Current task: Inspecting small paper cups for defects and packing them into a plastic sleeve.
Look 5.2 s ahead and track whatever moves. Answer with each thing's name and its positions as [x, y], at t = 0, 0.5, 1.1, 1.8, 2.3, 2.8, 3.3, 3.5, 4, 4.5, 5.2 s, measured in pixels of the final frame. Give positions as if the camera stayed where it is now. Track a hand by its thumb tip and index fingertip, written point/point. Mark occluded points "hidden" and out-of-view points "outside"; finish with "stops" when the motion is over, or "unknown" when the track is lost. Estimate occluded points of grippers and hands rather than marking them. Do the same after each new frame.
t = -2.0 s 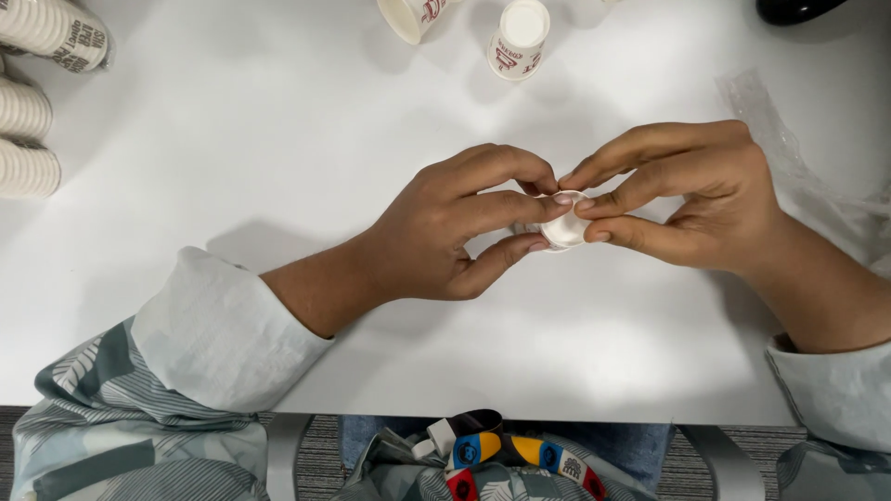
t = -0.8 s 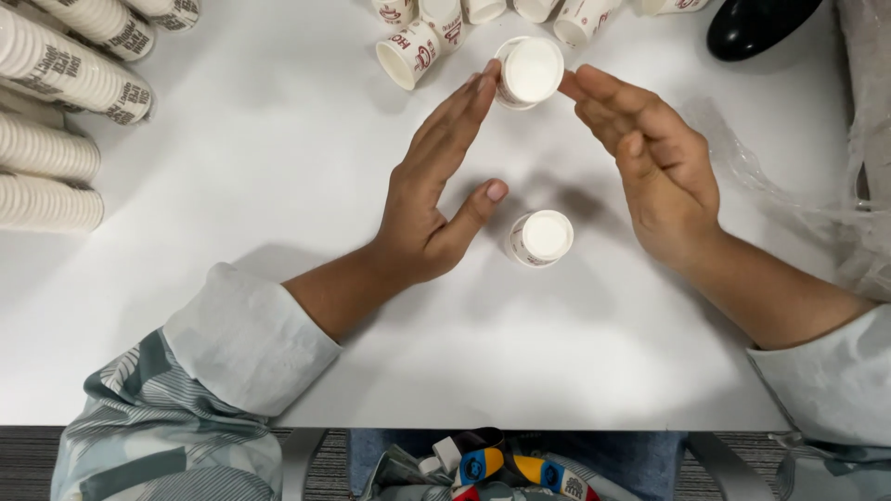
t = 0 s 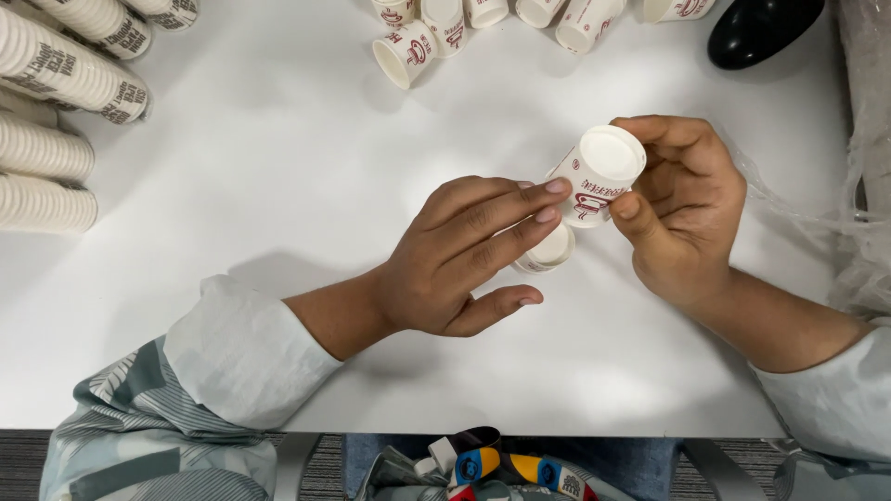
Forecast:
small white paper cup with red print: [596, 174] [568, 218] [558, 231] [558, 231] [546, 238] [546, 234] [544, 233] [545, 232] [545, 232] [545, 232] hidden
small white paper cup with red print: [405, 54] [405, 54] [405, 54] [405, 54] [405, 54] [405, 54] [405, 54] [405, 54] [430, 44] [523, 158] [563, 237]
left hand: [545, 296]/[556, 212] [532, 260]/[550, 210] [540, 263]/[548, 229] [541, 264]/[553, 225] [529, 251]/[539, 238] [527, 260]/[538, 239] [538, 280]/[544, 235] [488, 195]/[490, 121] [454, 125]/[450, 61] [510, 197]/[488, 168] [550, 288]/[535, 240]
right hand: [618, 195]/[631, 131] [584, 240]/[598, 170] [565, 254]/[577, 205] [569, 247]/[575, 204] [563, 223]/[566, 207] [567, 219]/[570, 194] [567, 218]/[569, 188] [674, 159]/[605, 128] [605, 128]/[560, 118] [628, 216]/[607, 156] [588, 255]/[607, 223]

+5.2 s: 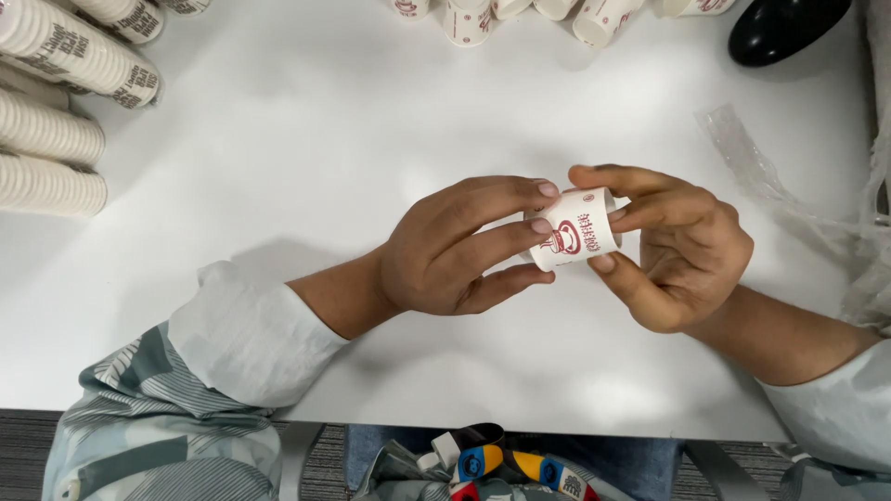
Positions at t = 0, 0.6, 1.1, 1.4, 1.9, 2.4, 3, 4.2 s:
small white paper cup with red print: [468, 21] [468, 21] [468, 21] [468, 21] [468, 21] [468, 21] outside [512, 123]
left hand: [557, 279]/[545, 229] [560, 269]/[580, 254] [555, 276]/[584, 219] [557, 274]/[587, 220] [554, 269]/[574, 224] [532, 293]/[550, 225] [500, 101]/[504, 5] [535, 165]/[542, 60]
right hand: [596, 248]/[617, 215] [601, 237]/[613, 226] [587, 238]/[599, 232] [597, 228]/[607, 226] [594, 233]/[598, 235] [613, 245]/[590, 214] [643, 94]/[584, 70] [624, 171]/[539, 164]

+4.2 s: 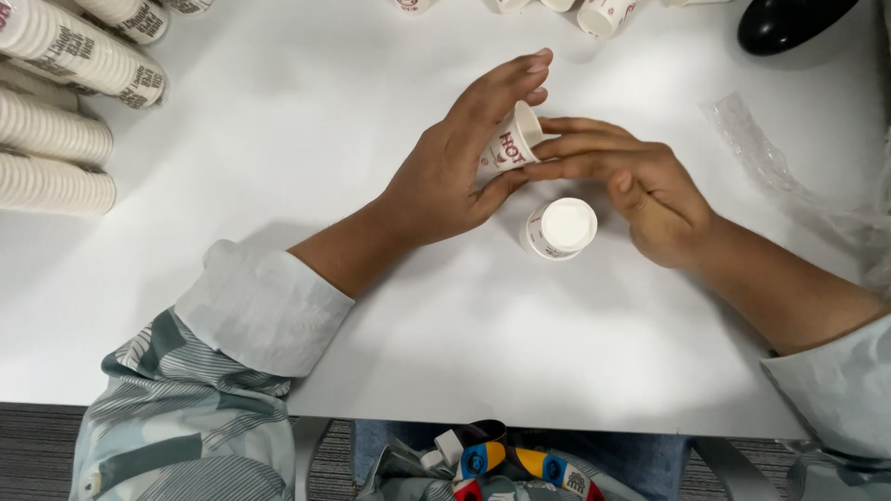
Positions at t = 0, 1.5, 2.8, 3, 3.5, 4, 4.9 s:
small white paper cup with red print: [511, 142] [583, 225] [566, 214] stops
small white paper cup with red print: [411, 4] hidden hidden hidden outside [539, 117] [622, 104]
left hand: [535, 180]/[538, 84] [559, 250]/[570, 209] [559, 262]/[558, 218] [561, 285]/[559, 215] [441, 75]/[427, 21] [500, 131]/[509, 123] [453, 101]/[437, 61]
right hand: [617, 185]/[539, 179] [586, 250]/[623, 209] [585, 219]/[596, 208] [587, 215]/[597, 205] [639, 107]/[586, 93] [566, 169]/[560, 105] [658, 116]/[653, 72]

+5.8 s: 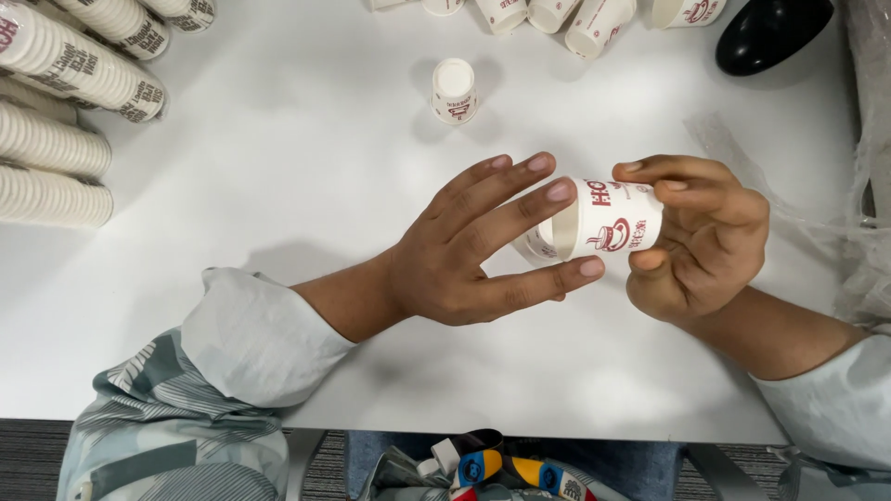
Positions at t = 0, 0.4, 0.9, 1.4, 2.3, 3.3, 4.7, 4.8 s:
small white paper cup with red print: [610, 217] [570, 238] [576, 235] [579, 211] [566, 222] [558, 214] hidden hidden
small white paper cup with red print: [454, 90] [454, 90] [454, 90] [454, 90] [454, 90] [453, 66] [557, 202] [556, 204]
left hand: [562, 294]/[597, 273] [545, 263]/[568, 258] [557, 267]/[563, 197] [555, 247]/[573, 188] [550, 248]/[582, 206] [472, 122]/[462, 30] [551, 242]/[557, 184] [550, 241]/[550, 187]
right hand: [636, 254]/[674, 186] [590, 296]/[620, 211] [574, 260]/[634, 206] [568, 245]/[612, 180] [587, 233]/[589, 218] [627, 136]/[569, 117] [580, 227]/[603, 190] [577, 227]/[599, 194]

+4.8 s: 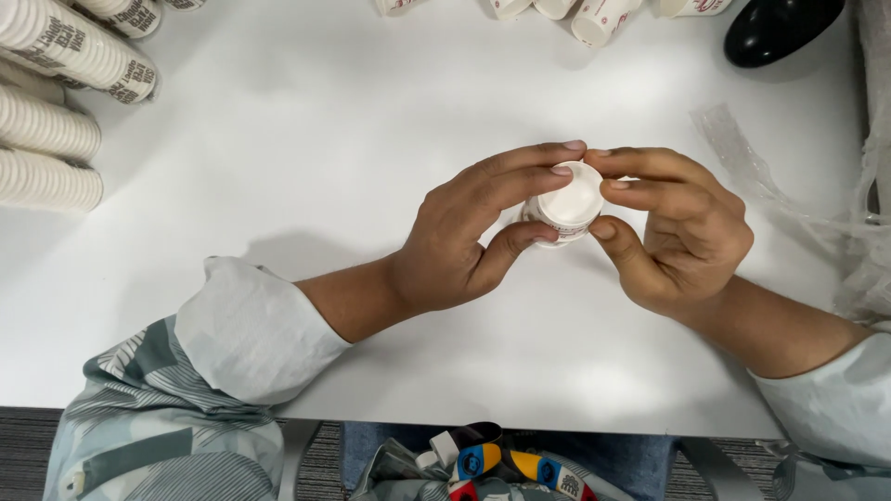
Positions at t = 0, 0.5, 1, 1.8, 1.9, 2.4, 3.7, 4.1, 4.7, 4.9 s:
small white paper cup with red print: [604, 18] [604, 18] [604, 18] [604, 18] outside [551, 108] [675, 74] [643, 130] [604, 185] [598, 194]
small white paper cup with red print: [692, 6] [692, 6] [692, 6] [692, 6] outside outside stops
left hand: [560, 236]/[562, 180] [563, 235]/[581, 178] [555, 242]/[566, 194] [493, 80]/[491, 34] [498, 83]/[495, 35] [540, 149]/[535, 83] [488, 90]/[473, 81] [545, 228]/[552, 150] [557, 239]/[567, 222] [560, 252]/[568, 229]
right hand: [587, 222]/[611, 189] [594, 217]/[614, 197] [574, 212]/[599, 202] [586, 68]/[589, 36] [582, 79]/[591, 33] [567, 133]/[573, 109] [675, 104]/[675, 30] [655, 155]/[649, 78] [626, 201]/[655, 132] [625, 209]/[631, 153]

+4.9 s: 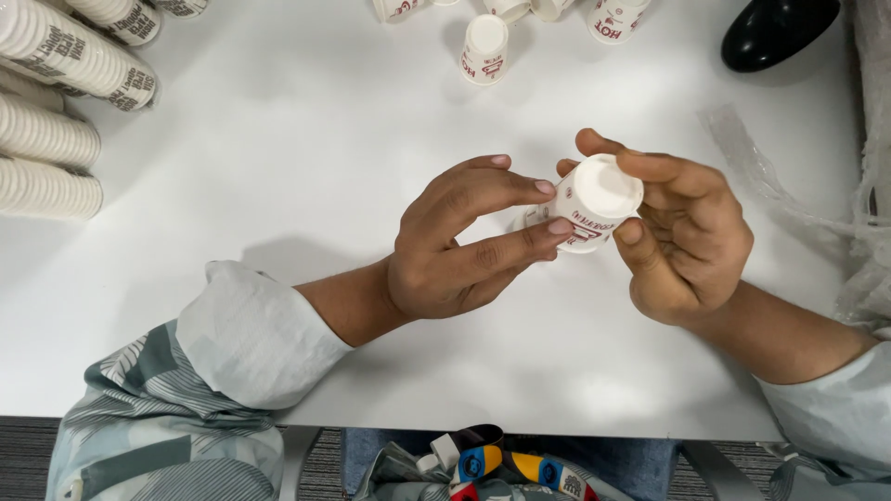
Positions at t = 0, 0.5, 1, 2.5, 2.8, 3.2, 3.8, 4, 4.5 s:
small white paper cup with red print: [596, 203] [588, 217] [568, 214] [567, 205] [567, 205] [567, 205] [567, 205] [567, 205] hidden
small white paper cup with red print: [484, 49] [484, 49] [484, 49] [501, 29] [513, 43] [546, 71] [529, 104] [568, 141] [607, 169]
left hand: [559, 258]/[567, 236] [563, 263]/[570, 217] [557, 252]/[566, 212] [506, 134]/[519, 37] [507, 144]/[529, 60] [505, 136]/[566, 87] [520, 168]/[492, 95] [519, 181]/[526, 111] [563, 217]/[552, 172]
right hand: [623, 216]/[628, 161] [605, 234]/[610, 175] [587, 228]/[596, 205] [626, 128]/[565, 78] [633, 119]/[566, 71] [612, 125]/[587, 61] [648, 219]/[643, 154] [615, 199]/[635, 107] [588, 222]/[652, 146]

